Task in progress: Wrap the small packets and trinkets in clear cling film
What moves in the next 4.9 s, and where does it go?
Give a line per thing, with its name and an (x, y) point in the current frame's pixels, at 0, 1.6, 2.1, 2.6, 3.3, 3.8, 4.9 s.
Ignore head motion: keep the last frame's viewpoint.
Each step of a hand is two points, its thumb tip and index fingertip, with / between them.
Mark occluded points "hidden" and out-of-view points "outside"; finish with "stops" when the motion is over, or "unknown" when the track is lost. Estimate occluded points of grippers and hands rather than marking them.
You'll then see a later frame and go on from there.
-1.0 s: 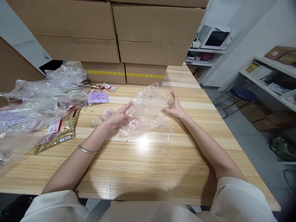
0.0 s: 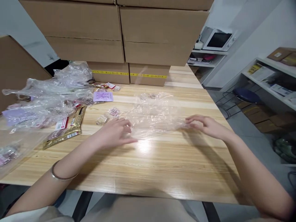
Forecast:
clear cling film sheet: (154, 116) (161, 145) (158, 143) (158, 144) (156, 142) (156, 140) (153, 129)
purple packet: (103, 96) (103, 96) (107, 96) (86, 122) (94, 115) (98, 110) (155, 139)
gold stick packet: hidden hidden hidden hidden hidden (88, 101) (141, 143)
left hand: (135, 136)/(131, 132) (132, 133)/(133, 123) (106, 100)/(106, 96) (83, 119)/(76, 123) unknown
right hand: (188, 125)/(185, 123) (180, 105)/(181, 96) (179, 111)/(181, 106) (177, 112)/(179, 106) (177, 113)/(178, 107) (177, 113)/(177, 107) (180, 151)/(172, 148)

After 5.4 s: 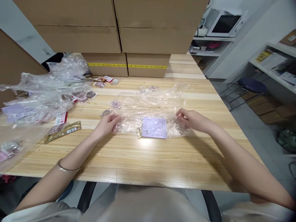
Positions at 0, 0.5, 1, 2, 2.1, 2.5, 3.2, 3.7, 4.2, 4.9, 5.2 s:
clear cling film sheet: (150, 115) (152, 112) (150, 113) (150, 113) (150, 113) (153, 115) (154, 120) (154, 117) (154, 120) (154, 120) (145, 119)
purple packet: (154, 128) (154, 126) (153, 123) (153, 121) (153, 121) (154, 116) (156, 121) stops
gold stick packet: (140, 133) (139, 130) (137, 127) (151, 121) (150, 121) (150, 114) hidden hidden (154, 120) (156, 119) (151, 120)
left hand: (122, 117)/(120, 120) (151, 140)/(155, 119) (122, 126)/(129, 122) (123, 126)/(130, 120) (122, 124)/(128, 120) (122, 114)/(119, 119) (125, 115)/(123, 118) (126, 118)/(129, 118) (127, 116)/(127, 115) (157, 135)/(159, 122) (157, 136)/(158, 125)
right hand: (179, 117)/(176, 118) (159, 140)/(153, 120) (175, 129)/(167, 121) (179, 129)/(168, 121) (179, 127)/(169, 122) (182, 116)/(179, 119) (181, 115)/(187, 120) (183, 119)/(179, 122) (181, 114)/(189, 122) (181, 120)/(186, 122) (159, 108)/(159, 116)

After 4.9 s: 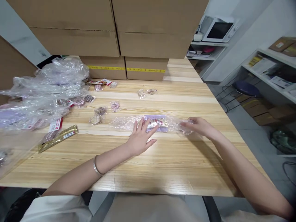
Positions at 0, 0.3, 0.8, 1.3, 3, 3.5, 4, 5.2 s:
clear cling film sheet: (153, 124) (144, 123) (140, 124) (155, 122) (170, 79) stops
purple packet: (156, 123) (155, 123) (154, 123) (158, 123) (169, 79) stops
gold stick packet: (155, 123) (151, 124) (141, 126) hidden hidden hidden hidden hidden
clear cling film sheet: hidden hidden hidden hidden (66, 71) (159, 109) (160, 148) (151, 131)
left hand: (156, 140)/(158, 127) (156, 141)/(157, 129) (116, 125)/(120, 117) (154, 124)/(158, 119) (91, 90)/(88, 86) (136, 111)/(141, 108) (130, 113)/(137, 113) (114, 112)/(120, 102)
right hand: (180, 124)/(185, 126) (158, 113)/(158, 120) (151, 127)/(146, 120) (159, 122)/(162, 111) (172, 102)/(174, 96) (174, 98)/(169, 96) unknown

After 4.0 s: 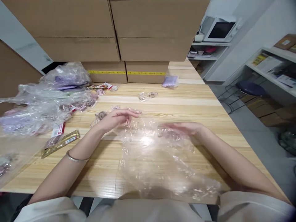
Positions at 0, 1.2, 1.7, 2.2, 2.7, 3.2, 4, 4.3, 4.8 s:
clear cling film sheet: (160, 157) (151, 138) (153, 137) (153, 137) (157, 135) (155, 131) (156, 120) stops
pair of small bagged trinkets: (148, 96) (146, 96) (142, 99) (148, 126) (153, 132) (153, 132) (154, 131) (155, 127) (153, 128)
left hand: (130, 118)/(137, 118) (114, 116)/(120, 106) (110, 110)/(103, 110) (130, 138)/(138, 137) (138, 158)/(148, 152) (114, 160)/(124, 151) (133, 122)/(135, 112) (151, 143)/(154, 123) (120, 128)/(127, 126)

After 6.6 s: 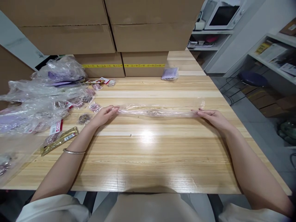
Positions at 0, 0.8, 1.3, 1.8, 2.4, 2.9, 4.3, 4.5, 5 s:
clear cling film sheet: (156, 112) (159, 112) (162, 110) (160, 111) (185, 111) (177, 109) (156, 95) (148, 103) (150, 106)
left hand: (119, 110)/(118, 114) (125, 105)/(120, 103) (152, 115)/(149, 105) (128, 113)/(129, 104) (163, 104)/(173, 94) (169, 109)/(166, 105) (157, 115)/(159, 109) (151, 119)/(156, 114) (142, 112)/(141, 101)
right hand: (197, 113)/(193, 115) (197, 107)/(201, 108) (169, 113)/(168, 105) (189, 113)/(192, 104) (162, 121)/(157, 111) (180, 130)/(180, 123) (157, 101)/(151, 94) (149, 110)/(144, 102) (155, 114)/(156, 102)

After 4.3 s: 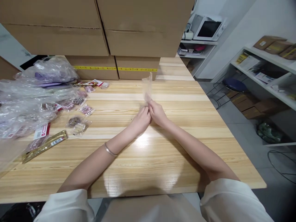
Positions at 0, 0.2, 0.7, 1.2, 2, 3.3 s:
clear cling film sheet: (148, 99) (140, 106) (142, 110) (142, 102) (168, 75) (160, 73)
left hand: (150, 117)/(152, 112) (144, 122)/(148, 116) (135, 115)/(135, 104) (141, 111)/(144, 110) (122, 104)/(124, 105) (77, 94)/(77, 93)
right hand: (149, 104)/(144, 97) (142, 113)/(137, 105) (148, 117)/(149, 105) (147, 110)/(146, 100) (166, 73)/(167, 75) (154, 109)/(154, 103)

